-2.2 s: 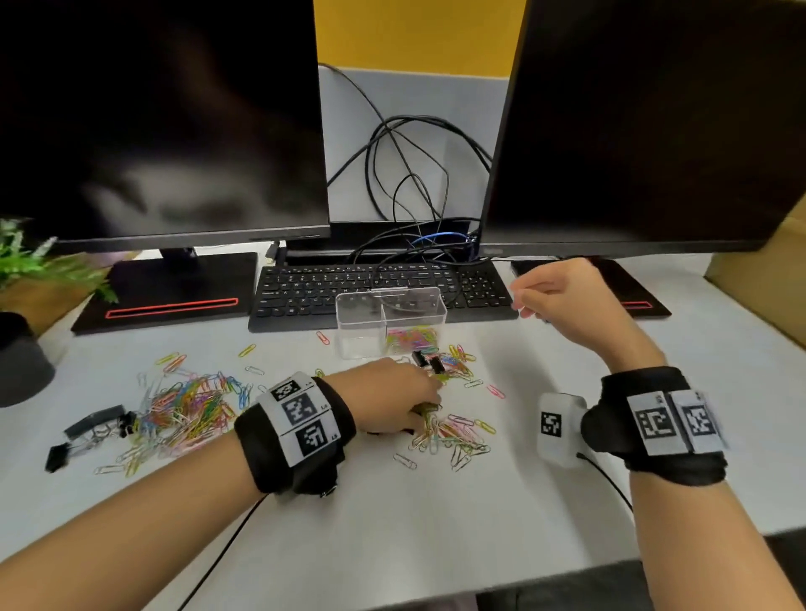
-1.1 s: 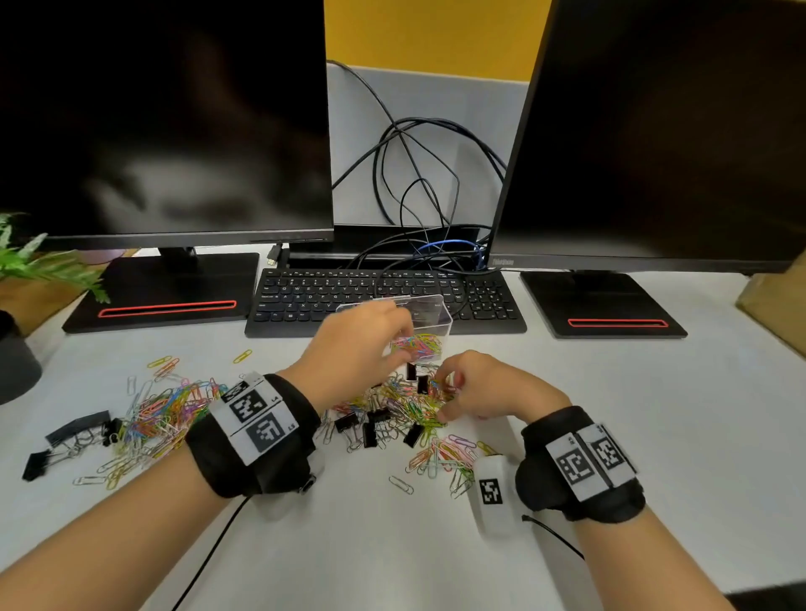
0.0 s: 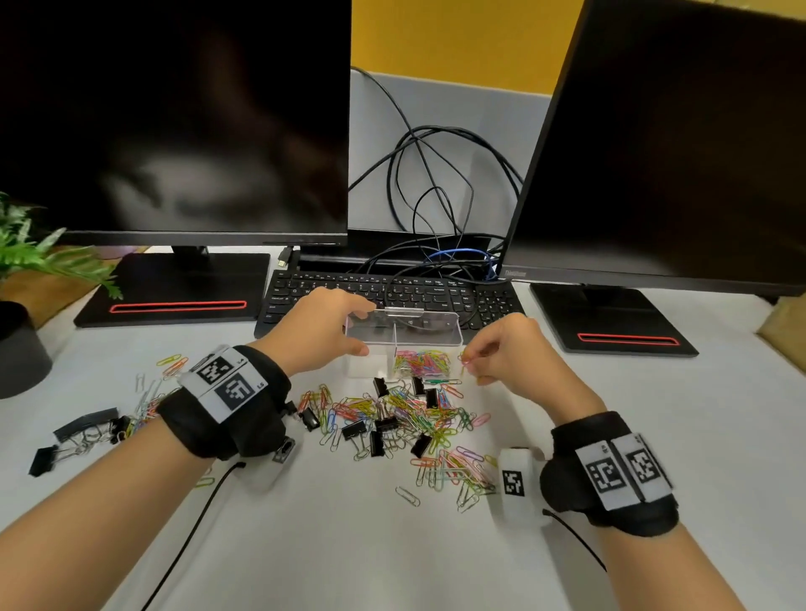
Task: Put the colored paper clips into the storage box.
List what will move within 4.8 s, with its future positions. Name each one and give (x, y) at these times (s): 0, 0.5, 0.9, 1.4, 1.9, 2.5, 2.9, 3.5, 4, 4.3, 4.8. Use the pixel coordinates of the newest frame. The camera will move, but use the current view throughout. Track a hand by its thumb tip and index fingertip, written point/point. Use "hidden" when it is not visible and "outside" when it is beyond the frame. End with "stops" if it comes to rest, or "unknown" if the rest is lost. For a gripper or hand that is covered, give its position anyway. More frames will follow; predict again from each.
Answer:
small bunch of colored paper clips: (463, 369) (421, 315) hidden hidden hidden hidden hidden hidden hidden hidden hidden
bunch of green and yellow paper clips: hidden hidden hidden hidden hidden (437, 399) (436, 345) (399, 326) hidden hidden hidden
left hand: (367, 351)/(373, 303) (369, 351)/(374, 305) (370, 350)/(374, 304) (370, 350)/(373, 304) (366, 350)/(372, 305) (367, 348)/(371, 305) (367, 348)/(371, 306) (350, 353)/(356, 310) stops
right hand: (471, 365)/(466, 364) (432, 303)/(421, 305) (439, 314)/(429, 318) (469, 401)/(445, 372) (447, 448)/(436, 394) (448, 399)/(443, 399) (449, 350)/(447, 349) (429, 334)/(423, 336) (452, 368)/(446, 374) (447, 407)/(429, 387) (514, 481)/(503, 440)

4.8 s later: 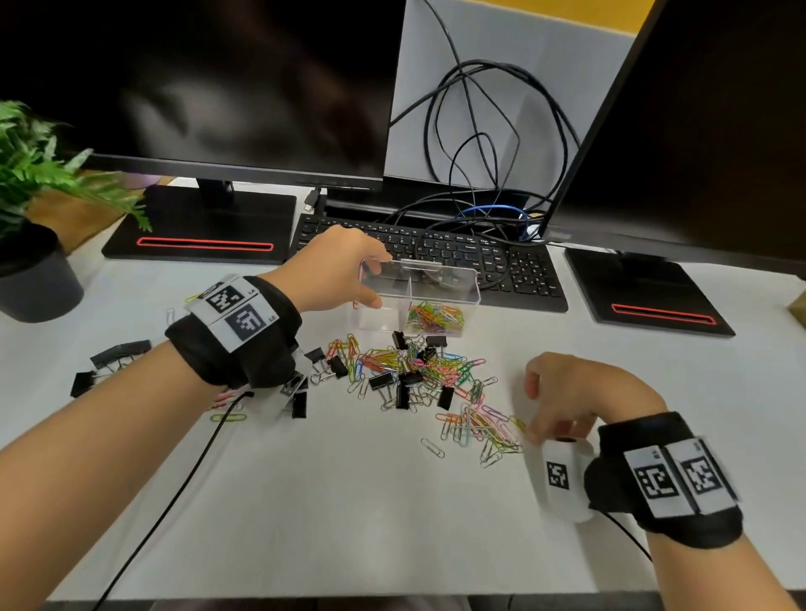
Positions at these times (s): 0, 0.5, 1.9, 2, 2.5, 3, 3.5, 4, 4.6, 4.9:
bunch of mixed colored paper clips: (486, 427) (470, 401) (465, 318) (472, 298) (457, 264) (443, 283) hidden hidden hidden hidden
right hand: (538, 442)/(530, 402) (471, 409)/(479, 377) (470, 329)/(465, 325) (473, 313)/(470, 307) (456, 275)/(455, 269) (462, 273)/(441, 269) (504, 309)/(491, 302) (462, 366)/(449, 337) (419, 386)/(446, 354) (438, 367)/(432, 355)

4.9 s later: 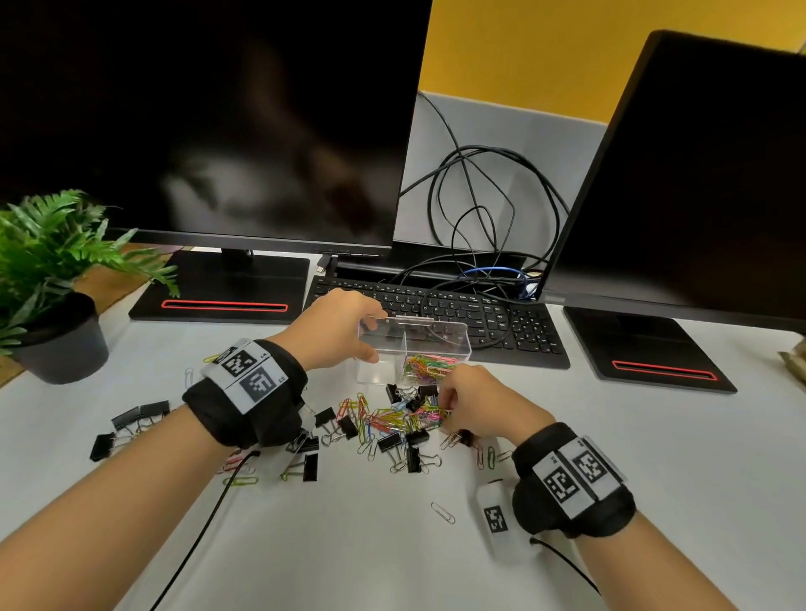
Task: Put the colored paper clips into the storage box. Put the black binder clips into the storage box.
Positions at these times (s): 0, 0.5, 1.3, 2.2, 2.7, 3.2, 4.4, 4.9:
bunch of orange and pink paper clips: (445, 411) (448, 398) (444, 337) (449, 340) hidden hidden hidden hidden
black binder clip: (466, 437) (466, 437) (466, 437) (466, 437) (466, 437) (453, 403) (378, 366) (378, 366)
right hand: (446, 426)/(440, 414) (450, 403)/(448, 402) (441, 319)/(444, 319) (453, 339)/(444, 336) (479, 368)/(471, 369) (457, 417)/(464, 407) (452, 376)/(424, 375) (447, 393)/(433, 391)

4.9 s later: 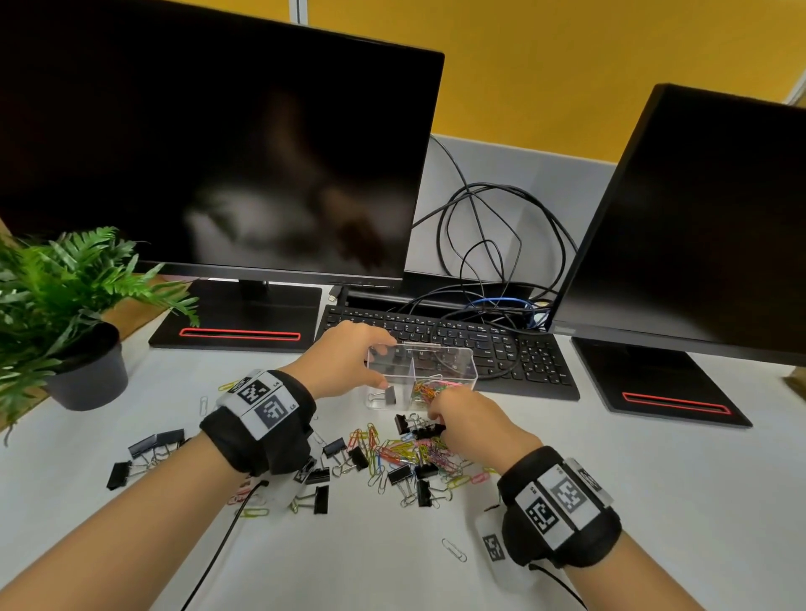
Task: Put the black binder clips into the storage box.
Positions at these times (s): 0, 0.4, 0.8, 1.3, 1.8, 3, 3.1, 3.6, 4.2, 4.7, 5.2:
black binder clip: (429, 431) (424, 433) (429, 434) (434, 425) (407, 348) hidden hidden hidden hidden hidden hidden
black binder clip: (402, 425) (402, 425) (402, 425) (402, 425) (402, 425) (401, 429) (400, 431) (396, 350) hidden hidden hidden
black binder clip: (436, 427) (436, 427) (436, 427) (436, 427) (436, 427) (436, 427) (436, 427) (436, 427) (436, 427) (427, 440) (423, 452)
left hand: (390, 383)/(397, 338) (391, 384)/(396, 339) (391, 383)/(396, 341) (390, 384)/(395, 341) (390, 386)/(395, 343) (387, 427)/(402, 424) (389, 429)/(402, 424) (401, 357)/(404, 351) (437, 429)/(456, 416) (416, 445)/(428, 438) (408, 447)/(433, 435)
right hand: (457, 424)/(443, 422) (452, 427)/(438, 427) (453, 431)/(434, 428) (431, 437)/(438, 424) (409, 351)/(414, 341) (463, 385)/(459, 348) stops

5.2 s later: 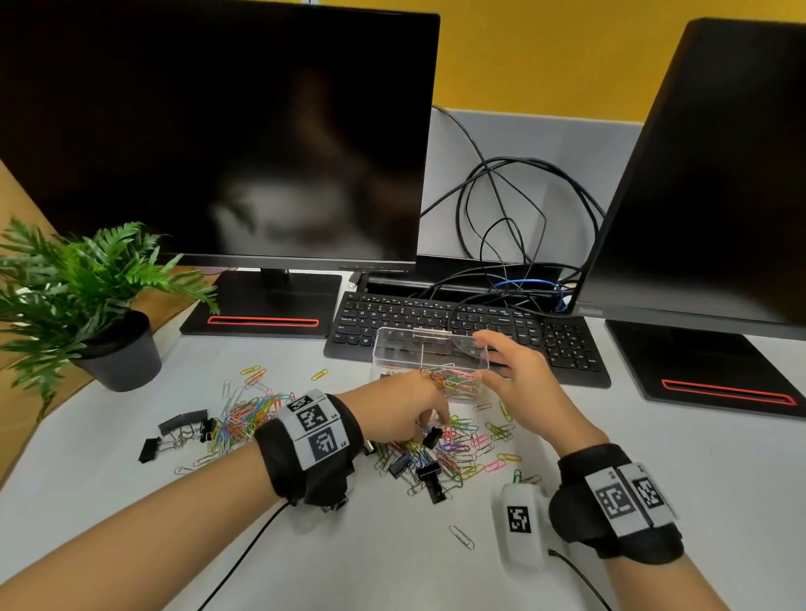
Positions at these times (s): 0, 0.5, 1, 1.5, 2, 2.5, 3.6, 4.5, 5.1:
black binder clip: (432, 437) (437, 443) (444, 431) (407, 337) hidden hidden hidden hidden hidden
black binder clip: (399, 465) (399, 465) (399, 465) (399, 465) (399, 465) (427, 456) hidden hidden hidden
black binder clip: (428, 471) (428, 471) (428, 471) (428, 471) (428, 471) (357, 561) stops
black binder clip: (367, 444) (367, 444) (367, 444) (367, 444) hidden hidden (366, 447) (368, 433) (399, 331)
left hand: (419, 431)/(446, 420) (417, 426)/(423, 427) (429, 424)/(426, 421) (388, 328)/(391, 336) (431, 465)/(443, 438) (424, 457)/(441, 463) (373, 451)/(364, 404) (366, 446)/(373, 424) (401, 340)/(389, 334)

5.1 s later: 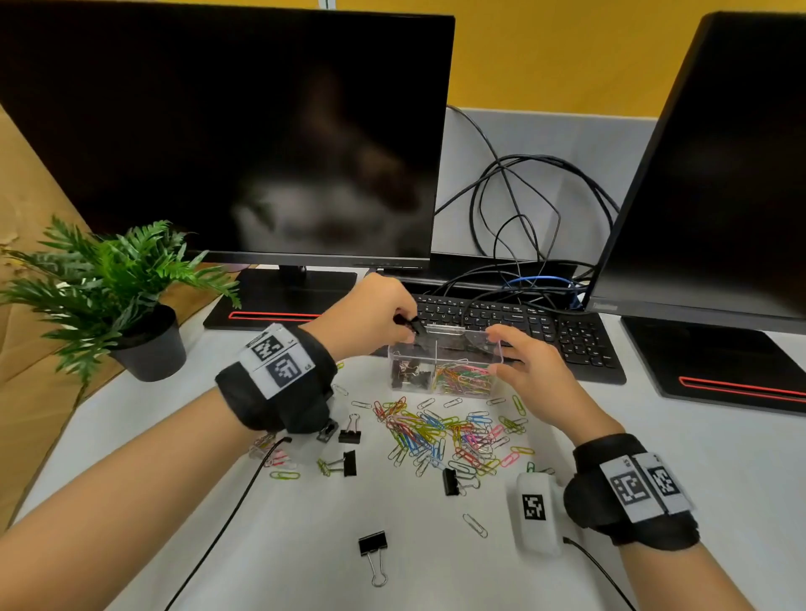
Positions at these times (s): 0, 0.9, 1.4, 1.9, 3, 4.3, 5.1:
black binder clip: (451, 483) (451, 486) (450, 450) (408, 332) hidden hidden hidden
pair of black binder clips: (349, 450) (349, 450) (349, 450) (349, 450) (372, 441) hidden hidden
bunch of black binder clips: (199, 421) (199, 421) (199, 421) (199, 421) (199, 421) (199, 421) (247, 415)
left hand: (416, 334)/(404, 328) (457, 481)/(471, 452) (441, 446)/(442, 437) (402, 333)/(394, 339) (365, 447)/(375, 437) (418, 343)/(418, 318) (244, 441)/(269, 408)

